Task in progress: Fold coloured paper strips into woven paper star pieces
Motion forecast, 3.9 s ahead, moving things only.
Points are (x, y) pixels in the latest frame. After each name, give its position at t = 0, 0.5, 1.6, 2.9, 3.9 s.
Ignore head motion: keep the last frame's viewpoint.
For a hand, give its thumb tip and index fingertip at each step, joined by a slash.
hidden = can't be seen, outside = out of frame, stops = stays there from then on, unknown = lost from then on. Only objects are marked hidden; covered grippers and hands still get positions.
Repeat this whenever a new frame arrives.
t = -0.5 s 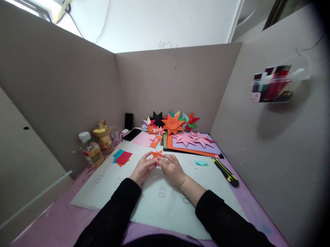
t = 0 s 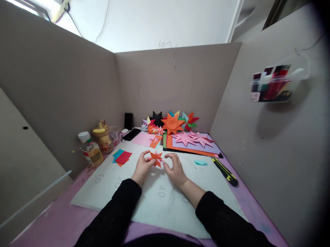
left hand: (156, 159)/(150, 152) (160, 164)/(155, 153) stops

